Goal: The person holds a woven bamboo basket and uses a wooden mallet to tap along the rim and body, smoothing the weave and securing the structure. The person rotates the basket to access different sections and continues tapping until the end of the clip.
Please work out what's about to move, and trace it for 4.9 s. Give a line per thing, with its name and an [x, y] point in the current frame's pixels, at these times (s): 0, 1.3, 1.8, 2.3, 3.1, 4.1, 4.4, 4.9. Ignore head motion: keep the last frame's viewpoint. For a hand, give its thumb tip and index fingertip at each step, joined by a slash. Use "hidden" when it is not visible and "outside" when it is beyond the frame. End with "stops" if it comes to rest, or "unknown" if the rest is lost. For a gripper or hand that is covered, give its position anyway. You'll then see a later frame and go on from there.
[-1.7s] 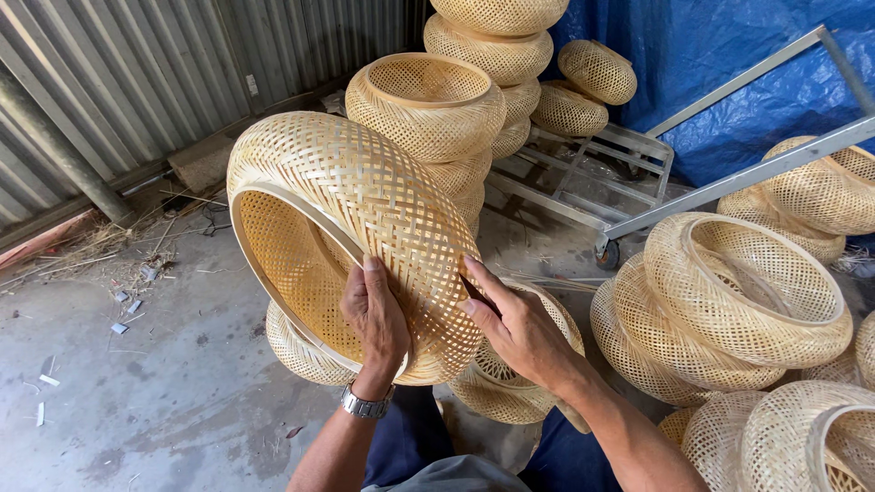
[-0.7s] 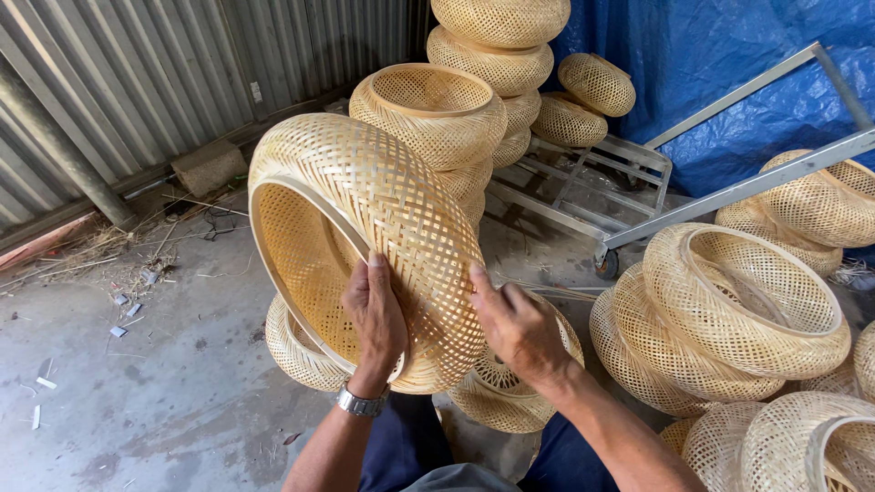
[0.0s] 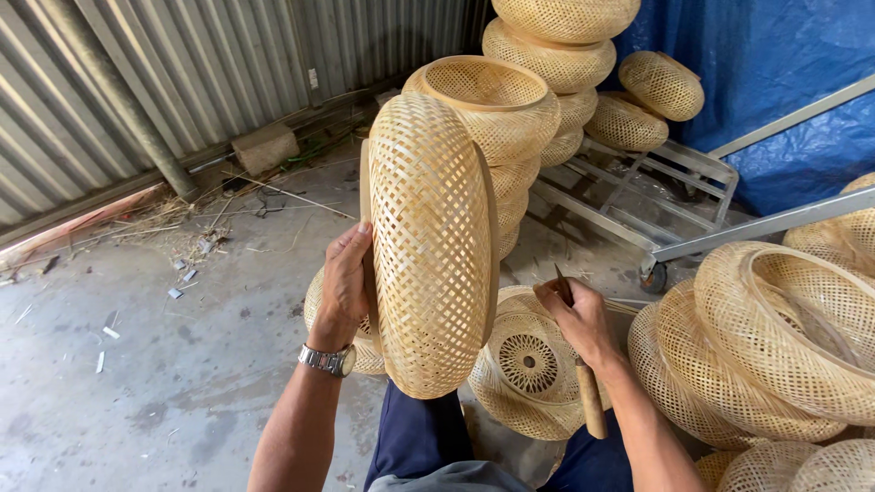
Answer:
round woven bamboo basket: [429, 246] [443, 262] [452, 262] [450, 260] [421, 267] [418, 274] [429, 277] [433, 280]
wooden-handled knife: [582, 358] [575, 329] [580, 329] [588, 334] [541, 342] [563, 310] [573, 261] [566, 254]
left hand: [366, 224]/[389, 221] [378, 252]/[402, 240] [395, 258]/[409, 238] [395, 254]/[411, 238] [343, 248]/[372, 250] [333, 262]/[363, 258] [352, 260]/[380, 258] [357, 267]/[385, 261]
right hand: [542, 291]/[542, 294] [493, 300]/[491, 246] [481, 301]/[477, 242] [480, 298]/[471, 248] [512, 284]/[501, 297] [509, 264]/[507, 255] [506, 213]/[502, 178] [498, 217]/[498, 174]

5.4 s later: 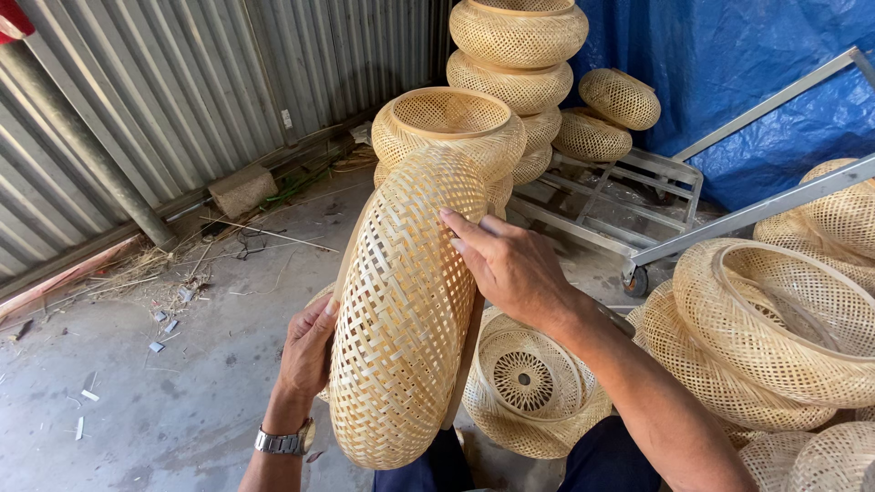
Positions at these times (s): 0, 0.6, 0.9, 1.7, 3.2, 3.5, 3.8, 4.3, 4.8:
round woven bamboo basket: [409, 306] [411, 311] [405, 320] [376, 314] [392, 329] stops
wooden-handled knife: [550, 282] [550, 228] [561, 200] [527, 267] [548, 230] [543, 228] [547, 220] [556, 207] [542, 218]
left hand: [331, 305]/[357, 293] [333, 310]/[361, 300] [319, 314]/[350, 311] [282, 318]/[315, 313] [310, 333]/[342, 333] [308, 337]/[340, 336] [305, 344]/[337, 342] stops
right hand: [458, 247]/[447, 211] [488, 199]/[483, 167] [518, 157]/[514, 118] [462, 235]/[453, 195] [439, 239]/[410, 224] [448, 203]/[424, 183] [448, 218]/[422, 182] [445, 241]/[417, 220] [432, 228]/[407, 217]

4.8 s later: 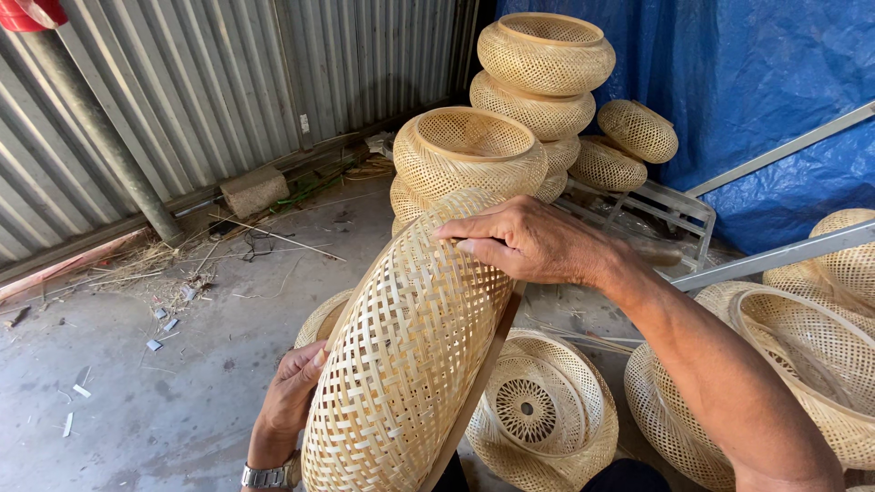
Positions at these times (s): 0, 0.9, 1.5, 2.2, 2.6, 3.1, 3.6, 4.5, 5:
round woven bamboo basket: [409, 347] [421, 352] [419, 348] [418, 349] [403, 341] [398, 330] [398, 329] [378, 312] [379, 309]
wooden-handled knife: [574, 246] [598, 234] [591, 234] [602, 219] [573, 262] [573, 272] [579, 271] [521, 343] [507, 344]
left hand: [322, 353]/[351, 355] [332, 357]/[362, 358] [331, 351]/[361, 355] [329, 350]/[360, 349] [316, 333]/[349, 335] [310, 312]/[338, 319] [310, 309]/[336, 317] [266, 301]/[296, 309] [270, 299]/[300, 307]
right hand: [463, 247]/[437, 234] [488, 255]/[454, 228] [474, 246]/[452, 230] [496, 195]/[480, 163] [486, 276]/[451, 236] [474, 295]/[438, 245] [465, 294]/[433, 264] [456, 317]/[452, 257] [427, 345]/[409, 286]

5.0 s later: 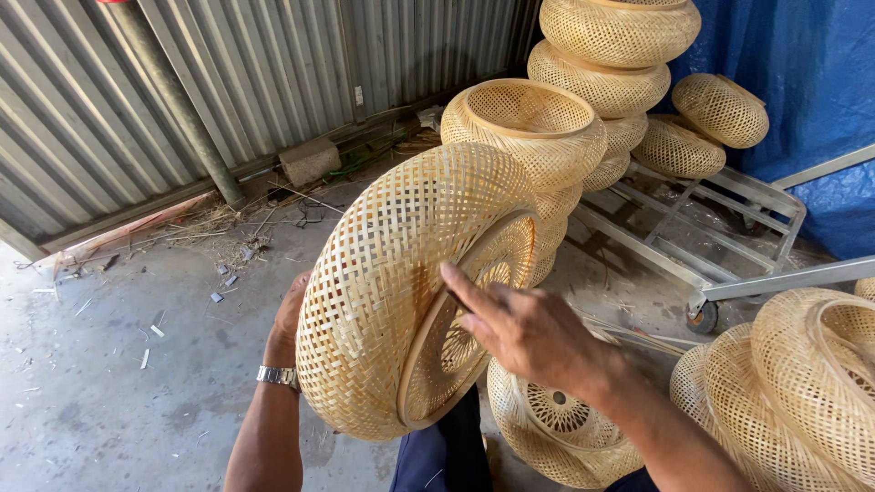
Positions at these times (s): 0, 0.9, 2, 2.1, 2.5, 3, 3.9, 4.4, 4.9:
wooden-handled knife: [540, 338] [576, 294] [556, 300] [553, 298] [557, 299] [553, 313] [568, 314] [559, 307] [523, 383]
left hand: [313, 273]/[340, 282] [332, 271]/[356, 275] [322, 276]/[341, 281] [317, 276]/[340, 283] [317, 276]/[344, 284] [319, 280]/[345, 284] [310, 285]/[328, 294] [319, 286]/[333, 294] [304, 276]/[332, 286]
right hand: [459, 330]/[444, 271] [456, 292]/[423, 244] [460, 293]/[450, 228] [458, 291]/[446, 227] [458, 292]/[435, 235] [466, 301]/[442, 266] [462, 313]/[448, 253] [457, 314]/[432, 261] [430, 414]/[392, 394]

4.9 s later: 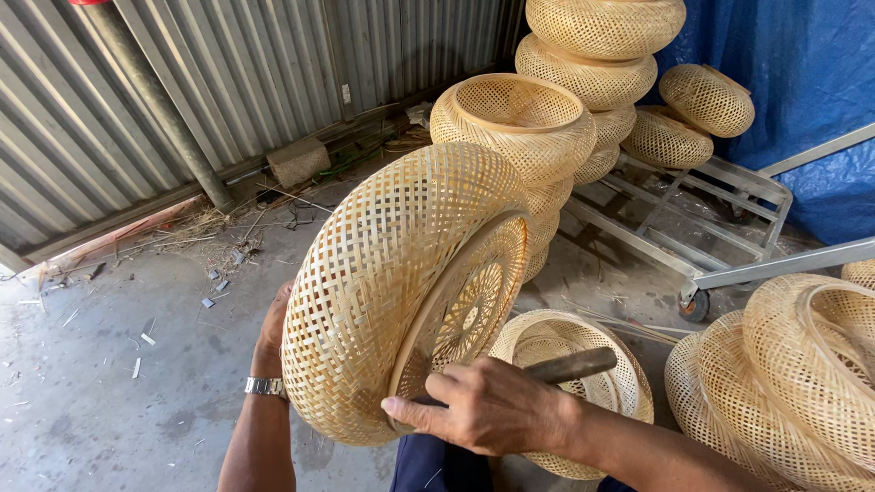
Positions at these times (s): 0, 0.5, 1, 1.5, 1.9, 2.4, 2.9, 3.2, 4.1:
wooden-handled knife: [517, 380] [548, 318] [517, 318] [537, 291] [509, 291] [514, 296] [548, 257] [550, 281] [522, 299]
left hand: [295, 278]/[324, 287] [283, 293]/[307, 295] [305, 294]/[323, 299] [304, 279]/[330, 286] [314, 284]/[334, 291] [311, 283]/[334, 289] [293, 288]/[317, 286] [288, 296]/[306, 281] [316, 291]/[334, 295]
right hand: [425, 414]/[385, 396] [474, 288]/[477, 231] [426, 302]/[409, 242] [462, 262]/[448, 212] [435, 277]/[428, 216] [426, 278]/[414, 237] [492, 205]/[490, 169] [494, 244]/[490, 208] [442, 282]/[428, 237]

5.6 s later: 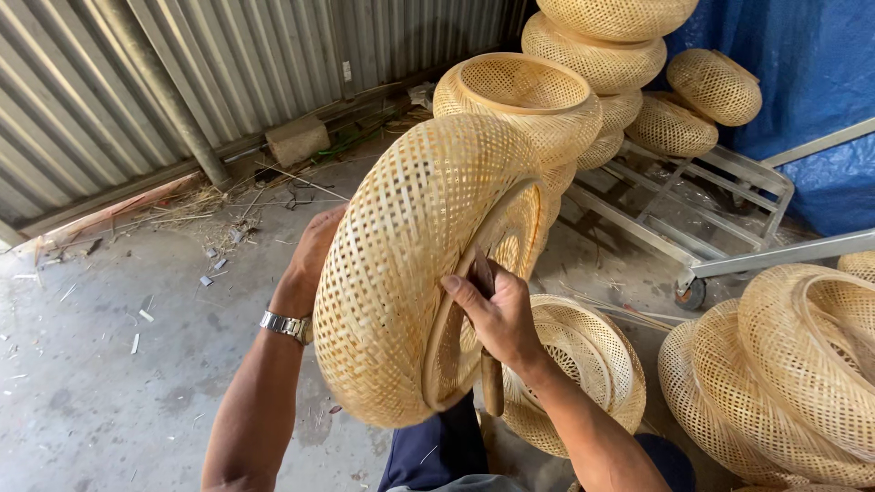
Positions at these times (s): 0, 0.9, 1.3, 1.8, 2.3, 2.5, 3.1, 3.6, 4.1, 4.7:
round woven bamboo basket: [429, 271] [440, 295] [440, 305] [440, 306] [444, 307] [442, 305] [445, 289] [446, 286] [461, 293] [462, 294]
wooden-handled knife: [489, 333] [531, 339] [596, 286] [614, 261] [614, 286] [630, 288] [609, 380] [551, 463] [612, 328] [582, 301]
left hand: [347, 209]/[376, 213] [345, 272]/[364, 267] [343, 276]/[357, 276] [343, 275]/[357, 277] [345, 278]/[358, 281] [340, 275]/[353, 278] [355, 264]/[373, 260] [363, 255]/[378, 252] [381, 255]/[398, 254] [381, 258]/[401, 256]
right hand: [450, 283]/[458, 300] [504, 267]/[500, 293] [511, 271]/[509, 209] [511, 261]/[479, 221] [523, 275]/[492, 246] [533, 262]/[520, 226] [593, 311]/[592, 297] [545, 409]/[544, 415] [551, 306]/[553, 260] [497, 315]/[480, 253]

